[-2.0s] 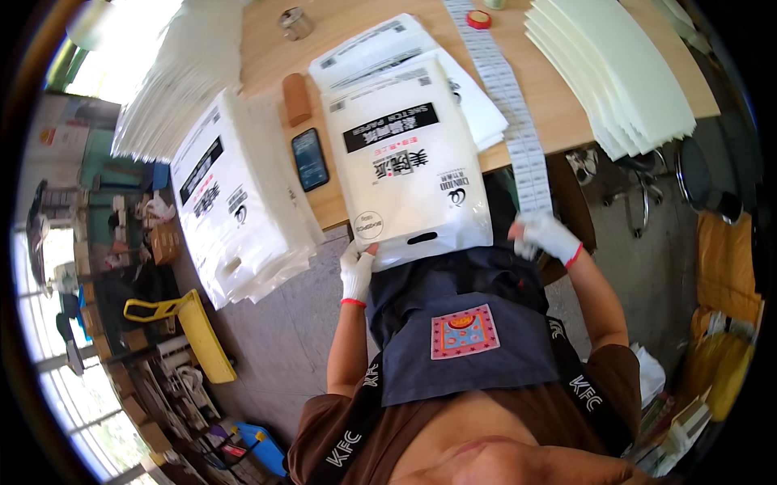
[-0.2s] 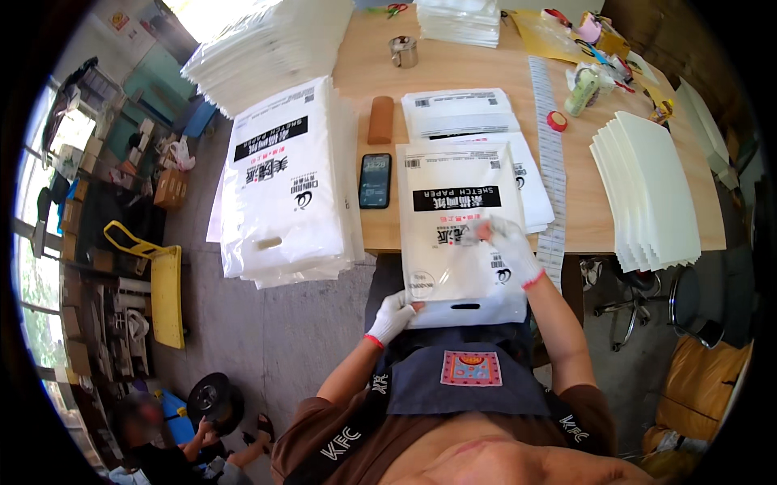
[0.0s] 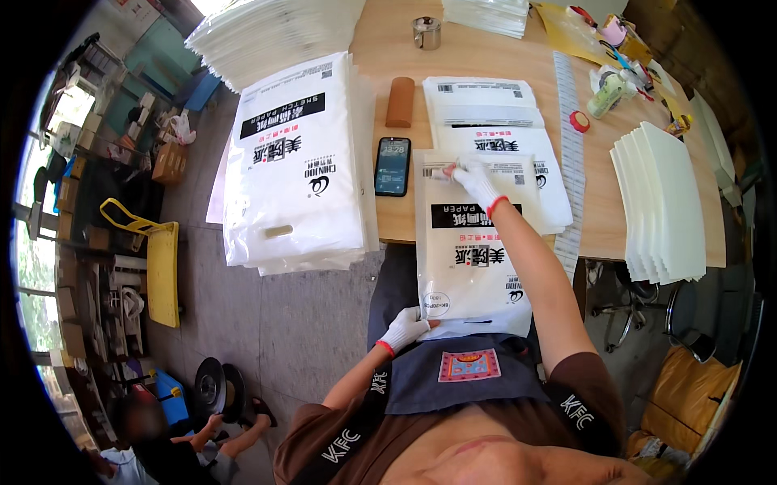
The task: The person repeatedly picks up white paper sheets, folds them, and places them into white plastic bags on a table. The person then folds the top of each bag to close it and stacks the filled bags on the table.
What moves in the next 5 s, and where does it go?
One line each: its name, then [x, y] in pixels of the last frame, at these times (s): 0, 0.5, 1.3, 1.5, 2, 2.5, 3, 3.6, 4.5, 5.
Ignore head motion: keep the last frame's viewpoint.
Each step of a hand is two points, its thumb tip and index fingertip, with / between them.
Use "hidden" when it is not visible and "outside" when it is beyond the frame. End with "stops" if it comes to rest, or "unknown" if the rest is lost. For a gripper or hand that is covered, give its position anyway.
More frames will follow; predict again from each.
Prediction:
filled white printed plastic bag: [476, 245] [475, 244] [467, 216] [364, 161] [287, 153] stops
white printed plastic bag: [495, 138] [495, 138] [495, 138] [495, 138] [495, 138] [495, 138] [495, 138] [495, 138] [519, 155] [518, 173]
cream paper sheets: [677, 200] [677, 200] [677, 200] [677, 200] [677, 200] [678, 203] [665, 235] [590, 251] [528, 255] [504, 193]
left hand: [436, 323]/[434, 322] [438, 321]/[436, 321] [439, 302]/[431, 292] [308, 277]/[298, 259] [247, 260]/[247, 254] [455, 267]/[462, 262] [612, 243]/[618, 250] [578, 296]/[589, 249] [515, 157]/[516, 152] [553, 276]/[567, 278]
right hand: [445, 173]/[446, 175] [440, 166]/[447, 160] [497, 296]/[487, 290] [445, 239]/[437, 242] [394, 199]/[390, 214] [664, 281]/[670, 270] [637, 298]/[643, 295] [579, 295]/[595, 265] [541, 272]/[546, 268] [510, 227]/[512, 221]

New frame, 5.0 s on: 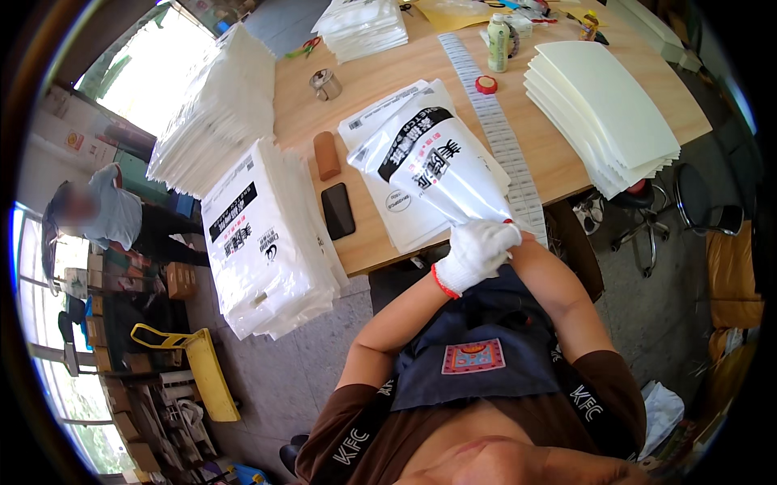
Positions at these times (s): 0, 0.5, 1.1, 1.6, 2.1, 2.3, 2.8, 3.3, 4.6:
white printed plastic bag: [431, 167] [432, 219] [451, 264] [418, 204] [418, 204] [418, 204] [418, 204] [415, 207] [419, 243]
cream paper sheets: [447, 188] [446, 254] hidden hidden hidden hidden hidden hidden hidden
long strip of barcode labels: [501, 136] [501, 136] [501, 136] [501, 136] [501, 136] [509, 161] [501, 145] [494, 130] [494, 130]
small barcode sticker: hidden hidden hidden hidden hidden hidden hidden [456, 231] [360, 191]
left hand: [498, 240]/[510, 235] [443, 300]/[449, 290] [420, 367]/[415, 368] [437, 299]/[439, 294] [490, 276]/[494, 270] [509, 256]/[510, 258] [515, 247]/[512, 246] [395, 279]/[395, 275] [398, 310]/[402, 302]
right hand: [456, 216]/[459, 210] [513, 257]/[515, 238] [529, 338]/[541, 337] [508, 253]/[516, 255] [548, 247]/[555, 231] [548, 262]/[547, 237] [557, 251]/[562, 245] [462, 227]/[462, 226] [501, 255]/[514, 249]

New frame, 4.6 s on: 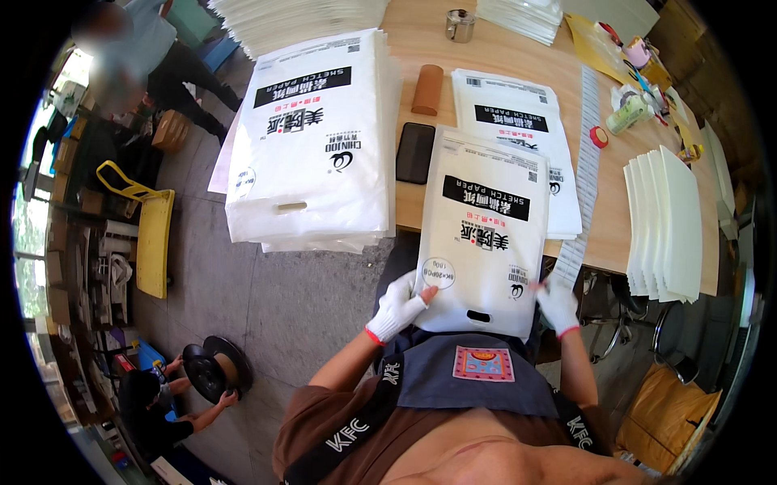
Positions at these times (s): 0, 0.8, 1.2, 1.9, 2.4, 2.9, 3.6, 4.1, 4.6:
white printed plastic bag: [483, 234] [310, 119] [320, 121] stops
white printed plastic bag: [516, 133] [516, 133] [516, 133] [516, 133] [516, 133] [517, 156] [554, 169] [534, 188] [502, 244]
cream paper sheets: [682, 224] [682, 224] [682, 224] [690, 263] [624, 271] [597, 268] [546, 254] [528, 230] [490, 268]
left hand: [434, 289]/[436, 280] [233, 190]/[223, 182] [373, 265]/[375, 260] [635, 261]/[630, 273] [587, 278]/[593, 259] [518, 214]/[517, 201] [569, 245]/[579, 245] [530, 248]/[532, 250] [418, 301]/[412, 301]
right hand: [533, 283]/[544, 285] [370, 161]/[380, 186] [619, 260]/[621, 256] [665, 297]/[669, 302] [626, 315]/[634, 292] [594, 301]/[592, 289] [559, 254]/[554, 244] [527, 275]/[536, 260] [526, 327]/[532, 330]

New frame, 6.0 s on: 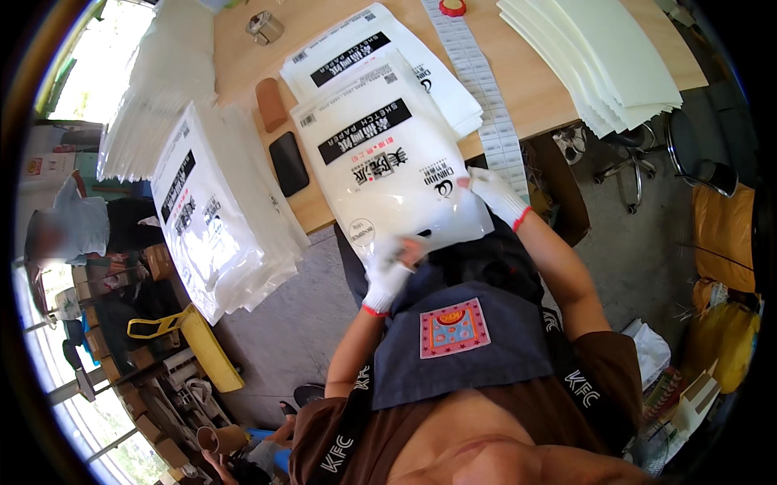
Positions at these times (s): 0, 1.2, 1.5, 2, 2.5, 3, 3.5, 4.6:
white printed plastic bag: [388, 167] [407, 149] [407, 149] [407, 149] [391, 150] [394, 175] [393, 172] [186, 228]
long strip of barcode labels: [482, 82] [474, 79] [473, 81] [472, 75] [467, 54] stops
small barcode sticker: hidden hidden hidden hidden [447, 173] [334, 123] [335, 120] hidden
left hand: [417, 251]/[416, 249] [499, 178]/[503, 185] [502, 178]/[506, 174] [493, 186]/[493, 185] [385, 239]/[387, 237] [405, 265]/[409, 266] [402, 263]/[406, 261] [203, 297]/[208, 297]
right hand: [459, 182]/[455, 184] [535, 192]/[529, 180] [531, 198]/[543, 195] [534, 197]/[547, 195] [457, 167]/[458, 166] [338, 117]/[343, 118] [337, 107]/[338, 99] [238, 221]/[265, 220]

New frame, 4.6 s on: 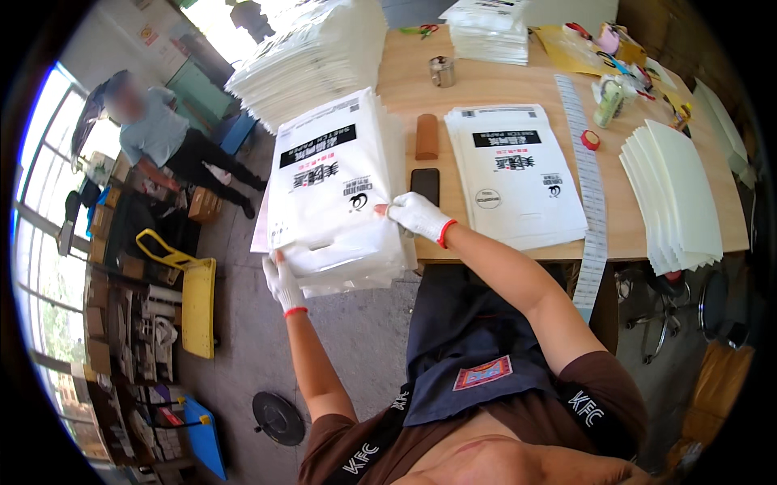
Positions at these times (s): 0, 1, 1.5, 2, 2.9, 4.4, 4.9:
white printed plastic bag: [515, 170] [515, 170] [515, 170] [515, 170] [514, 169] [520, 260] [525, 279]
cream paper sheets: [687, 188] [692, 189] [642, 256] [620, 233] [563, 253] [513, 278] hidden
left hand: [273, 254]/[275, 257] [600, 256]/[602, 254] [616, 251]/[615, 249] [590, 317]/[604, 275] [515, 191]/[518, 191] [470, 340]/[464, 322] [457, 360]/[458, 358]
right hand: [376, 209]/[395, 224] [688, 248]/[690, 242] [668, 294]/[681, 273] [612, 272]/[613, 268] [581, 286]/[585, 274] [565, 327]/[569, 327] [556, 365]/[565, 359]

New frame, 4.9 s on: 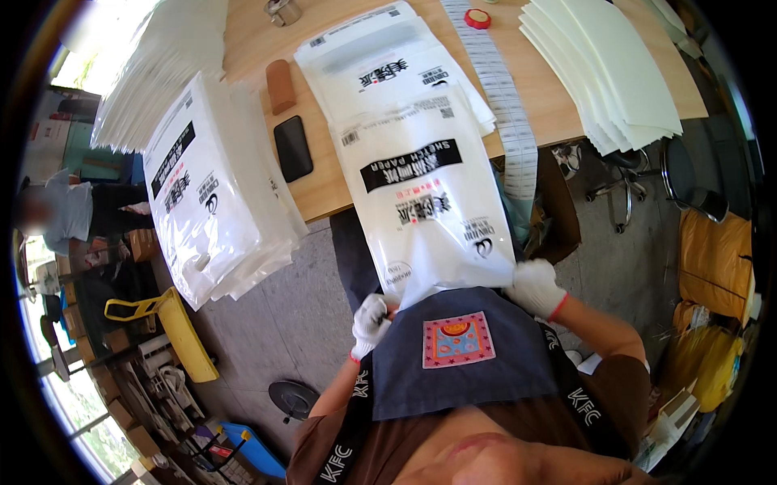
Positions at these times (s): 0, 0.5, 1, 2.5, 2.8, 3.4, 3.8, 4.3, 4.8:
white printed plastic bag: [424, 206] [413, 158] [413, 158] [414, 180] [400, 179] [170, 199] [185, 194] stops
cream paper sheets: [625, 63] [625, 63] [625, 63] [625, 63] [625, 63] [625, 63] [625, 63] [616, 57] [595, 110]
long strip of barcode labels: [500, 87] [508, 95] [511, 92] [488, 71] stops
small barcode sticker: hidden hidden [531, 203] [343, 118] [329, 115] hidden hidden hidden hidden
left hand: [391, 308]/[389, 308] [412, 253]/[413, 241] [517, 187]/[516, 190] [405, 265]/[406, 259] [380, 263]/[381, 254] [167, 286]/[167, 280] [269, 280]/[273, 274] [408, 206]/[410, 199] [547, 125]/[554, 128]
right hand: [505, 280]/[514, 270] [530, 197]/[538, 179] [545, 209]/[557, 207] [346, 104]/[346, 98] [449, 169]/[465, 164] [240, 188]/[261, 191] [356, 176]/[352, 179] [625, 123]/[627, 111] [577, 193]/[586, 180]

